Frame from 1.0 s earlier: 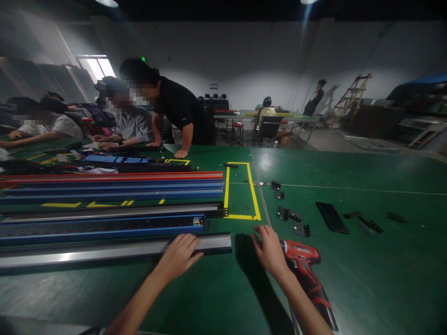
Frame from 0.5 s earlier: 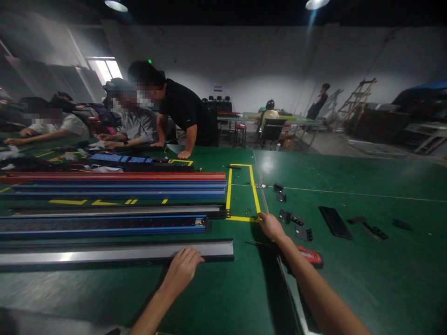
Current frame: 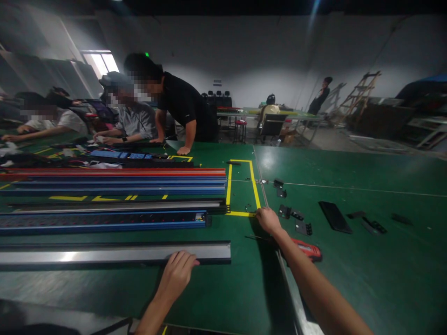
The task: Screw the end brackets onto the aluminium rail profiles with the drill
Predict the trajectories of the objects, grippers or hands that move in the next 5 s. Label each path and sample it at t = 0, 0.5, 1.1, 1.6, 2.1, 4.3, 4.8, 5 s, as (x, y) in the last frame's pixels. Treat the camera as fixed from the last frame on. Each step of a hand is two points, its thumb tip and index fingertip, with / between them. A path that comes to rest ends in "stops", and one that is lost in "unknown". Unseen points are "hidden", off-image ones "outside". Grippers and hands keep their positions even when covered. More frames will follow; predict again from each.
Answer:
silver aluminium rail with dark edges: (117, 255) (125, 258) (128, 257) (128, 257) (128, 257) (106, 260) stops
black end bracket: hidden hidden hidden (297, 216) hidden (228, 254) stops
right hand: (259, 214)/(257, 217) (253, 220)/(254, 223) (334, 234)/(327, 235) (300, 218)/(297, 214) (288, 210)/(291, 211) (234, 254)/(234, 252) stops

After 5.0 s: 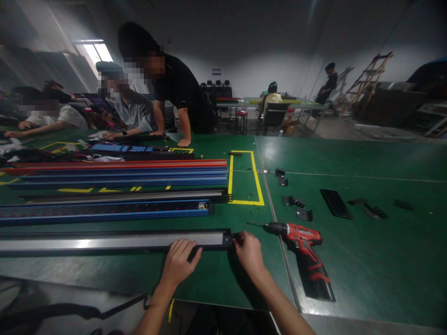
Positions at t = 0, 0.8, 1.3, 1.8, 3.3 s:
silver aluminium rail with dark edges: (117, 243) (119, 242) (120, 242) (120, 241) (155, 236)
left hand: (198, 247)/(198, 247) (199, 247)/(199, 247) (198, 246)/(199, 245) (197, 243)/(196, 241) (249, 212)/(251, 216)
right hand: (237, 240)/(235, 240) (229, 255)/(228, 230) (228, 253)/(228, 234) (226, 247)/(226, 220) (305, 265)/(306, 258)

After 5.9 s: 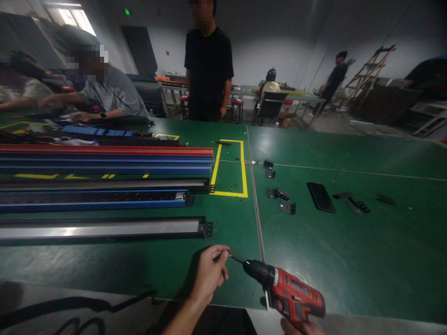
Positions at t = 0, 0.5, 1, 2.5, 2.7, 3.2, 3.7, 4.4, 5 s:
silver aluminium rail with dark edges: (99, 231) (99, 231) (99, 231) (117, 224) (118, 225) (117, 226) (121, 225) (119, 225) (113, 226)
red and black cordless drill: hidden hidden (287, 285) (269, 254) (272, 253) (269, 247) (268, 245) (267, 243) (264, 244)
small black screw: (230, 255) (228, 253) (219, 248) hidden hidden hidden hidden hidden hidden
left hand: (231, 248)/(228, 250) (232, 253)/(229, 249) (192, 225)/(191, 231) (207, 221)/(200, 234) stops

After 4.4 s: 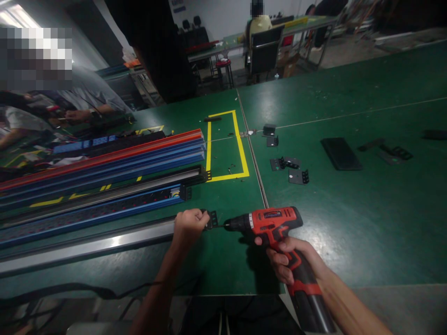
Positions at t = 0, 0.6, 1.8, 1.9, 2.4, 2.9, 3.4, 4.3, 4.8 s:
silver aluminium rail with dark edges: (105, 244) (102, 246) (59, 265) (56, 267) (71, 258) (72, 258) stops
left hand: (206, 213)/(199, 225) (206, 213)/(201, 225) (207, 209)/(207, 221) (198, 208)/(200, 219) (175, 220)/(176, 216) (173, 219)/(175, 218) (173, 219)/(175, 218) (182, 220)/(189, 209) (203, 217)/(211, 225)
right hand: (280, 247)/(262, 243) (279, 238)/(264, 239) (264, 233)/(275, 240) stops

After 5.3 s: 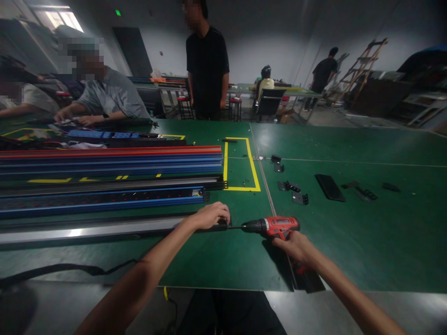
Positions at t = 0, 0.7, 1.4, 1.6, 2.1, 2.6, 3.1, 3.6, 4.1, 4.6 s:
left hand: (224, 218)/(228, 227) (218, 228)/(225, 211) (217, 233)/(220, 203) stops

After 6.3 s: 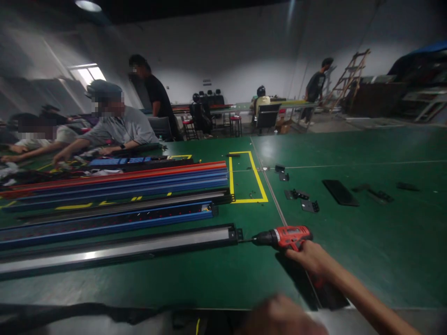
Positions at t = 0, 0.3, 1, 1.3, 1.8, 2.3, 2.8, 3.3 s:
left hand: (258, 272)/(263, 255) (202, 230)/(202, 222) (194, 232)/(197, 227) stops

